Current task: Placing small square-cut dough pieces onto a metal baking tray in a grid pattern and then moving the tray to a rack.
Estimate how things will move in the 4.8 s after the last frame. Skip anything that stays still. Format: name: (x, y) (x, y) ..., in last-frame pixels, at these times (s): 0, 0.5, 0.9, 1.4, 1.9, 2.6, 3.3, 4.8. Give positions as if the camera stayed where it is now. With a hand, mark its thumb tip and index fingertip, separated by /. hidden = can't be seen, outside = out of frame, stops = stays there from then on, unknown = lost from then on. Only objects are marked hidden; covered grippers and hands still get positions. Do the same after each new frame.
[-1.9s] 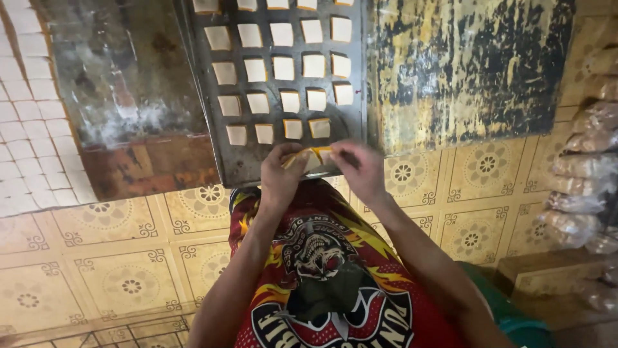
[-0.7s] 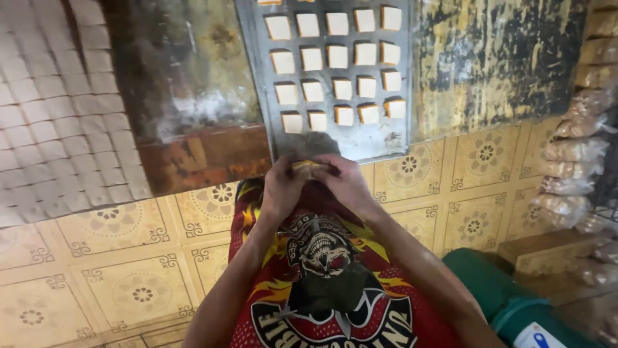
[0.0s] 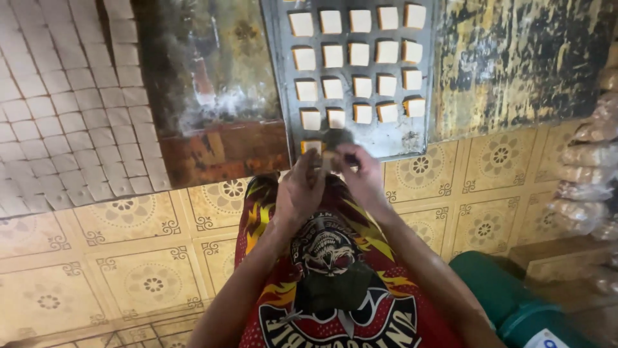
long scored dough strip: hidden (138, 87) (138, 87) (133, 47) (147, 67) (155, 107) (151, 97) (151, 97)
square dough piece: (330, 160) (341, 148) stops
square dough piece: hidden hidden hidden hidden hidden (262, 105) (332, 167) (370, 144)
left hand: (326, 173)/(317, 152) (265, 159)/(263, 143) (61, 6)/outside outside (117, 8)/outside (217, 100)/(204, 66) (319, 168)/(315, 156) (361, 153)/(351, 148)
right hand: (335, 157)/(335, 148) (301, 160)/(296, 154) outside outside (110, 6)/(113, 9) (261, 102)/(261, 88) (328, 183)/(328, 155) (419, 150)/(425, 145)

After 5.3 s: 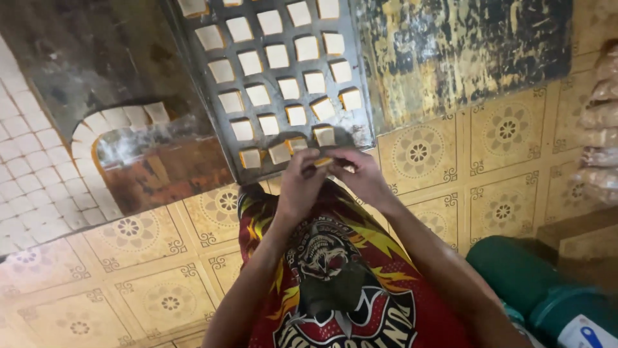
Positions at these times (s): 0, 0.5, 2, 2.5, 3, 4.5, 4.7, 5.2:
metal baking tray: (275, 70) (275, 70) (189, 92) outside outside outside outside hidden
square dough piece: (323, 162) (350, 126) (350, 126) (350, 126) (350, 126) hidden hidden hidden
left hand: (329, 168)/(318, 151) (279, 164)/(277, 145) (167, 216)/(195, 209) outside outside outside outside unknown
right hand: (326, 169)/(324, 154) (297, 152)/(291, 141) unknown

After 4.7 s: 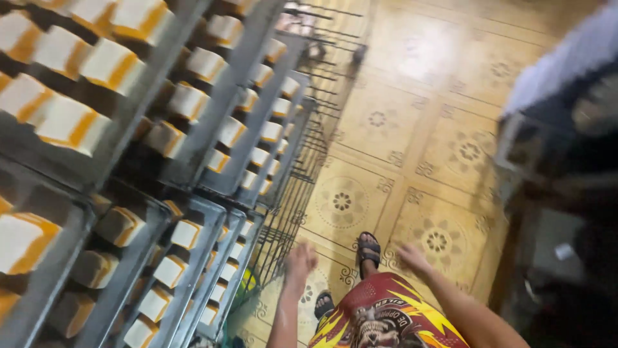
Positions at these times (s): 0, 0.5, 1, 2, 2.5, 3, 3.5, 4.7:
right hand: (396, 246)/(395, 244) outside outside outside outside outside outside outside

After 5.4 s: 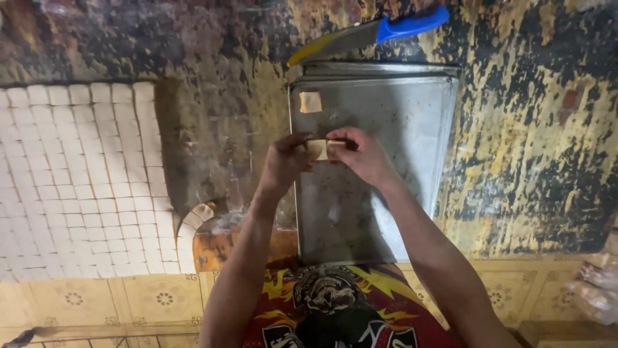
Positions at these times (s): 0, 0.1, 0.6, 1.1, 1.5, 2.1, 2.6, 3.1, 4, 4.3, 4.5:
long scored dough strip: (187, 230) (187, 230) (187, 230) (187, 230) (187, 230) (187, 230) (187, 230) (180, 242) (311, 185) (309, 187) (319, 184)
square dough piece: (335, 150) (335, 148) (350, 102) (338, 100) stops
square dough piece: (317, 150) (317, 150) (287, 125) (340, 137) (385, 97) (366, 102) stops
square dough piece: hidden hidden hidden (323, 143) (314, 119) (392, 109) (398, 96) stops
square dough piece: hidden hidden hidden hidden hidden hidden hidden hidden (347, 184) (355, 181) (360, 178)
left hand: (317, 154)/(313, 138) (319, 150)/(314, 136) (285, 127)/(278, 122) (336, 142)/(331, 127) (317, 112)/(313, 113) (364, 116)/(365, 95) (306, 164)/(302, 145) (157, 263)/(145, 244) (338, 192)/(332, 178) (347, 181)/(343, 170) (346, 176)/(341, 168)
right hand: (331, 150)/(328, 138) (331, 151)/(331, 137) (351, 99)/(359, 89) (340, 138)/(340, 122) (395, 88)/(402, 79) (399, 104)/(405, 97) (334, 168)/(336, 160) (181, 234)/(183, 225) (346, 193)/(350, 176) (356, 208)/(349, 201) (370, 182)/(369, 172)

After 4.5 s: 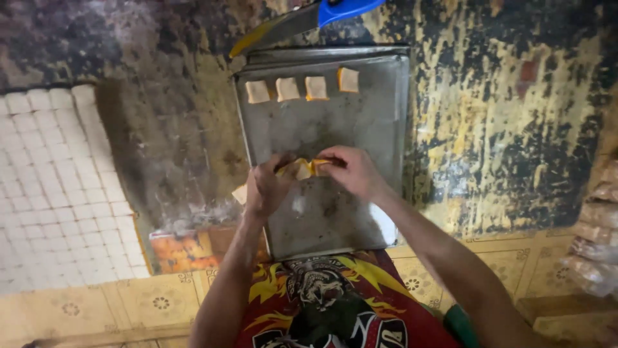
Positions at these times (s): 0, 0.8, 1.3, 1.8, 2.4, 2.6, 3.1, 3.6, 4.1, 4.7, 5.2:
blue-handled knife: (311, 17) (311, 17) (321, 13) (236, 224) (185, 225) (193, 219) (226, 252) (183, 239) (182, 263) (168, 249) (189, 266)
long scored dough strip: (278, 176) (199, 212) (174, 214) (174, 219) (171, 216) (175, 215) (174, 222) (170, 220) (169, 222) (162, 221) (155, 234)
square dough piece: (323, 167) (252, 188) (206, 201) stops
left hand: (297, 166)/(292, 158) (211, 230)/(200, 207) (183, 220)/(159, 207) (185, 224)/(164, 209) (175, 233)/(158, 218) (180, 229)/(166, 215) (181, 243)/(155, 224) (173, 237)/(160, 223) (172, 239)/(159, 225) (160, 241)/(147, 231) (152, 252)/(136, 241)
right hand: (321, 170)/(320, 159) (220, 202)/(219, 190) (361, 28)/(360, 1) (244, 258)/(240, 232) (195, 276)/(183, 252) (207, 268)/(193, 246) (240, 308)/(235, 282) (192, 295)/(188, 267) (175, 297)/(173, 265) (186, 299)/(176, 274) (206, 315)/(200, 290)

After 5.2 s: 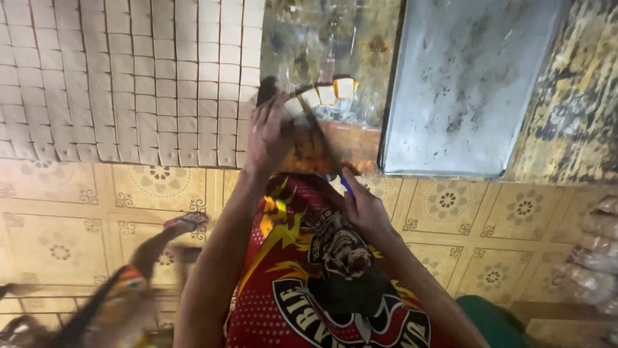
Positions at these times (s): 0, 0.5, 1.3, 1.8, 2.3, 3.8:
blue-handled knife: (325, 145) (299, 130) (298, 140) (299, 145) (351, 10) outside
long scored dough strip: (273, 118) (261, 121) (255, 135) (253, 136) (260, 136) (276, 92)
left hand: (295, 119)/(289, 98) (288, 124)/(279, 109) (285, 131)/(269, 115) (281, 134)/(266, 120) (288, 133)/(270, 115) (292, 88)/(284, 72)
right hand: (343, 196)/(341, 168) (323, 178)/(313, 147) (326, 190)/(317, 162) (320, 190)/(310, 162) (369, 72)/(374, 39) (351, 91)/(346, 66)

